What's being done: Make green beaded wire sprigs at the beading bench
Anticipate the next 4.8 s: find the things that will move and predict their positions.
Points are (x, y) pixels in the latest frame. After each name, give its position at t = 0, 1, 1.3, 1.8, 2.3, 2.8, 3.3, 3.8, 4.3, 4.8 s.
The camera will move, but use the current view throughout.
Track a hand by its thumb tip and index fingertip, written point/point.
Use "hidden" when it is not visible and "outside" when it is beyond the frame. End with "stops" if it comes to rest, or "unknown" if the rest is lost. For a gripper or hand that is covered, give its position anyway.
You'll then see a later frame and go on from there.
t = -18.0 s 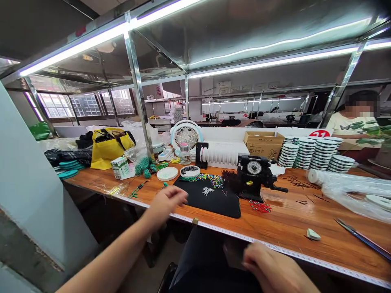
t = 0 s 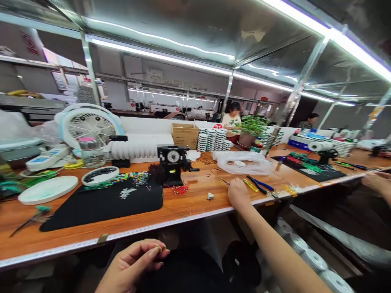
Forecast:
blue-handled thread snips: (226, 182) (165, 254) (162, 258) (227, 184) (235, 187) stops
thin black wire piece: hidden hidden hidden hidden hidden hidden hidden hidden (152, 178) (168, 207)
left hand: (159, 248)/(163, 250) (155, 253)/(160, 256) (154, 257)/(161, 263) (156, 254)/(160, 260) (170, 198)/(169, 202) (183, 214)/(183, 224) (174, 216)/(176, 221) (158, 180)/(154, 181) (156, 177)/(153, 180) (171, 210)/(169, 211)
right hand: (229, 188)/(226, 190) (169, 257)/(169, 286) (166, 258)/outside (228, 183)/(229, 185) (204, 208)/(204, 209) (214, 192)/(215, 194) (165, 235)/(164, 229) (181, 199)/(183, 205) (181, 199)/(182, 205) (170, 208)/(170, 213)

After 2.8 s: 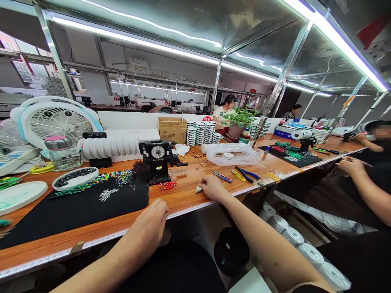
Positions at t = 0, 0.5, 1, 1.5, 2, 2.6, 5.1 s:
thin black wire piece: hidden hidden hidden (134, 176) (148, 207) (136, 211) (156, 205)
left hand: (166, 211)/(167, 222) (154, 215)/(157, 220) (141, 178)/(138, 179) (138, 175)/(135, 179) (152, 209)/(151, 209) (139, 230)/(139, 232) (156, 251)/(151, 262)
right hand: (201, 185)/(202, 187) (142, 238)/(144, 229) (165, 195)/(167, 201) (165, 196)/(167, 201) (150, 207)/(152, 211) (134, 214)/(137, 217) (146, 226)/(146, 231)

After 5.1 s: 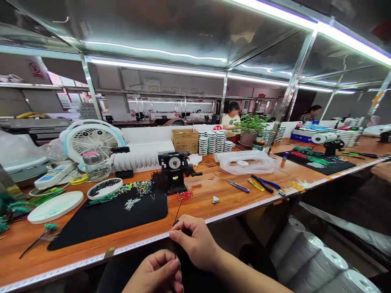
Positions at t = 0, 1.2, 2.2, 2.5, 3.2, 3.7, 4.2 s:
thin black wire piece: (178, 212) (157, 233) (161, 233) (158, 232) (158, 235) (157, 236) (153, 236)
left hand: (181, 258)/(177, 270) (162, 242)/(167, 244) (169, 245)/(167, 268) (168, 244)/(167, 260) (169, 249)/(170, 259) (165, 248)/(163, 260) (161, 251)/(155, 276)
right hand: (170, 233)/(170, 238) (169, 255)/(170, 267) (170, 245)/(175, 263) (174, 255)/(178, 265) (173, 254)/(181, 266) (172, 255)/(178, 267) (167, 260)/(168, 272)

